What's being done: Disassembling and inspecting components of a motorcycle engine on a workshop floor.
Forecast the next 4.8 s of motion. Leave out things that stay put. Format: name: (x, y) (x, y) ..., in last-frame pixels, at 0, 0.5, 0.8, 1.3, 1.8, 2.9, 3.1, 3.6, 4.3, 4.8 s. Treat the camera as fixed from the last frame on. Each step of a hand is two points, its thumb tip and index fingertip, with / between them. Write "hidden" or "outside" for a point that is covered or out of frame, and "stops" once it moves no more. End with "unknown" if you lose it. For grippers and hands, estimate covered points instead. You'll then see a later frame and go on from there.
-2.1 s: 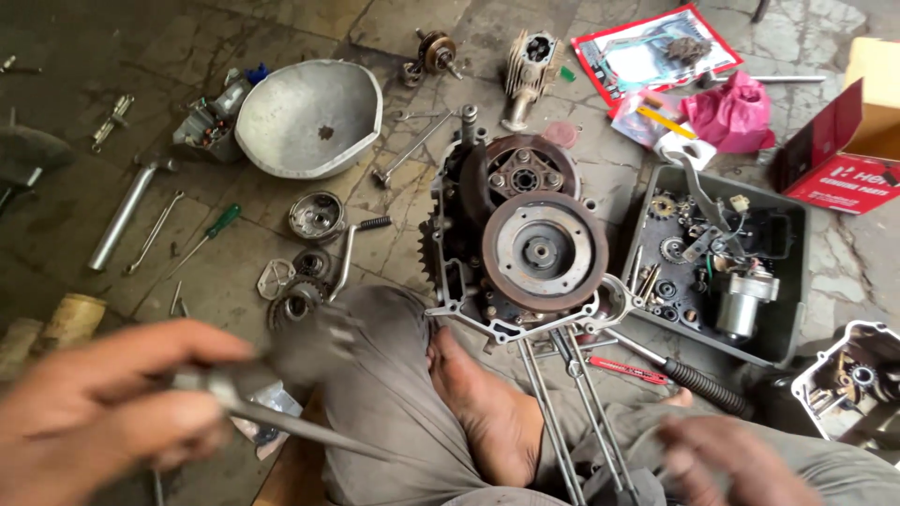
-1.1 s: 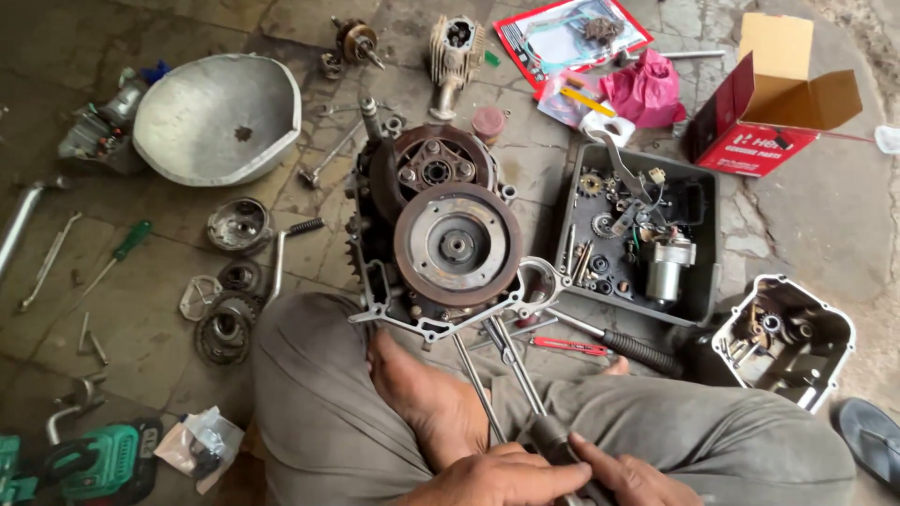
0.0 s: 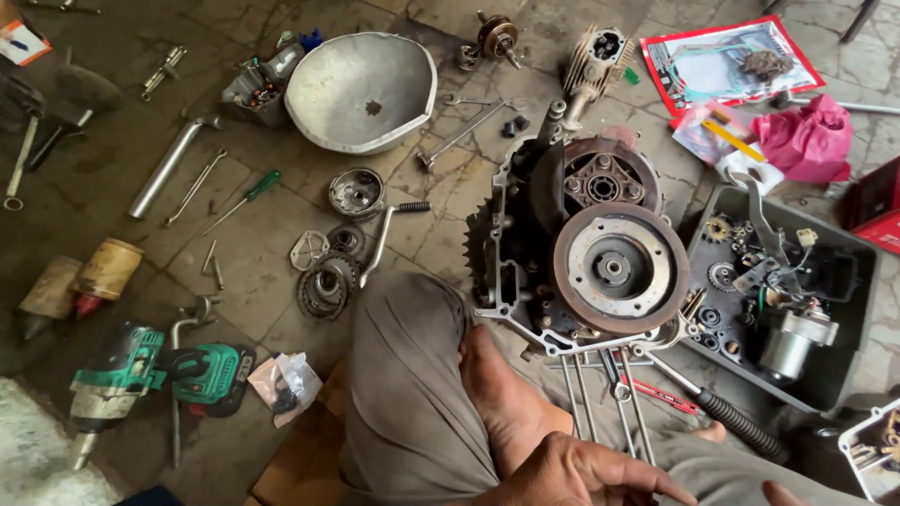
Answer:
T-handle socket wrench: hidden hidden hidden (750, 258) (697, 241) (672, 243) (663, 245) (661, 241) (664, 248) (672, 251)
motorcycle engine with flywheel: (591, 253) (591, 253) (591, 253) (591, 253) (569, 241) (585, 254) stops

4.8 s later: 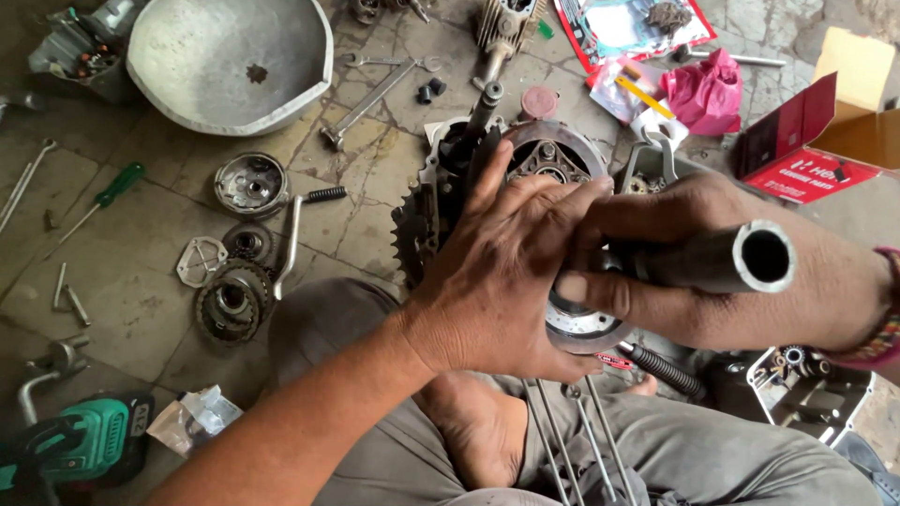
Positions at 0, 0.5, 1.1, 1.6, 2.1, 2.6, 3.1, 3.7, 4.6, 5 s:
T-handle socket wrench: (675, 261) (679, 241) (666, 264) (664, 239) (651, 251) (674, 255) (653, 239) (642, 247) (652, 194) (649, 203)
motorcycle engine with flywheel: (537, 246) (535, 242) (538, 248) (540, 248) (530, 255) (545, 246) (541, 246) (541, 257) (536, 242) (552, 230)
left hand: (606, 364)/(598, 172) (631, 356)/(569, 181) (580, 362)/(598, 190) (599, 369)/(586, 187) (571, 369)/(619, 200) (597, 352)/(616, 194) (610, 349)/(590, 179) (591, 349)/(620, 205) (618, 346)/(605, 189) (428, 419)/(338, 358)
right hand: (571, 314)/(574, 279) (573, 256)/(587, 216) (572, 320)/(588, 290) (604, 297)/(633, 210) (597, 313)/(617, 253) (599, 311)/(633, 267) (603, 274)/(642, 257) (599, 314)/(621, 259) (601, 246)/(625, 224) (623, 229)/(619, 214)

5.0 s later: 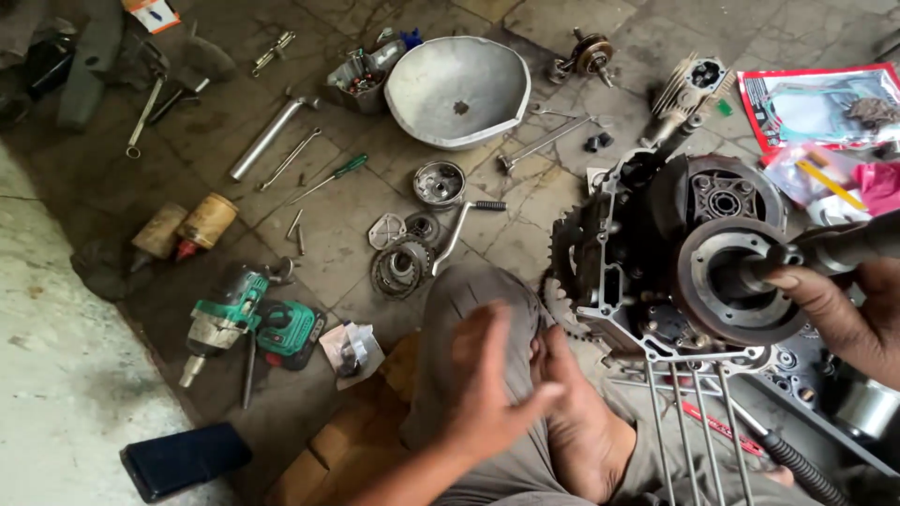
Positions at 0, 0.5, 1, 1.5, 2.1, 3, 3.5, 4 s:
T-handle socket wrench: (823, 253) (827, 289) (825, 261) (814, 274) (842, 236) (841, 217) (852, 209) (841, 210)
three-socket wrench with rod handle: (278, 273) (278, 273) hidden hidden (296, 213) (469, 340) outside outside
left hand: (553, 384)/(499, 306) (502, 364)/(457, 309) (364, 234)/(310, 234) (353, 220)/(330, 224) (312, 231)/(304, 216) (453, 320)/(492, 298) (862, 437)/outside (826, 399)/outside
right hand: (787, 271)/(785, 261) (589, 337)/(552, 339) (811, 304)/(789, 294) (753, 303)/(794, 275) (779, 271)/(813, 248) (800, 251)/(850, 269) (813, 244)/(845, 251) (807, 250)/(850, 255)

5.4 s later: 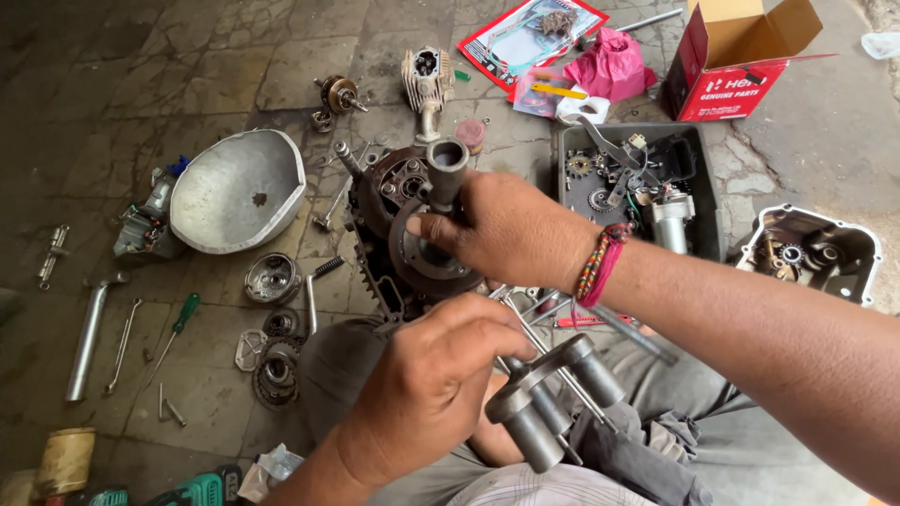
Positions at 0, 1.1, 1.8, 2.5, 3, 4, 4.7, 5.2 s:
T-handle socket wrench: (444, 186) (470, 211) (464, 214) (443, 205) (467, 198) (473, 213) (456, 214) (461, 206)
three-socket wrench with rod handle: (551, 391) (576, 402) (555, 400) (559, 406) (601, 421) hidden (563, 388) (534, 394)
left hand: (494, 349)/(521, 347) (524, 394)/(531, 385) (522, 426)/(524, 403) (519, 420)/(525, 398) (560, 437)/(565, 415) (553, 482)/(557, 419) (520, 404)/(525, 380) (495, 364)/(516, 349)
right hand: (415, 228)/(441, 217) (469, 273)/(435, 250) (460, 274)/(433, 248) (401, 253)/(461, 263) (415, 203)/(463, 262) (478, 269)/(442, 258) (403, 234)/(442, 271) (396, 211)/(423, 246)

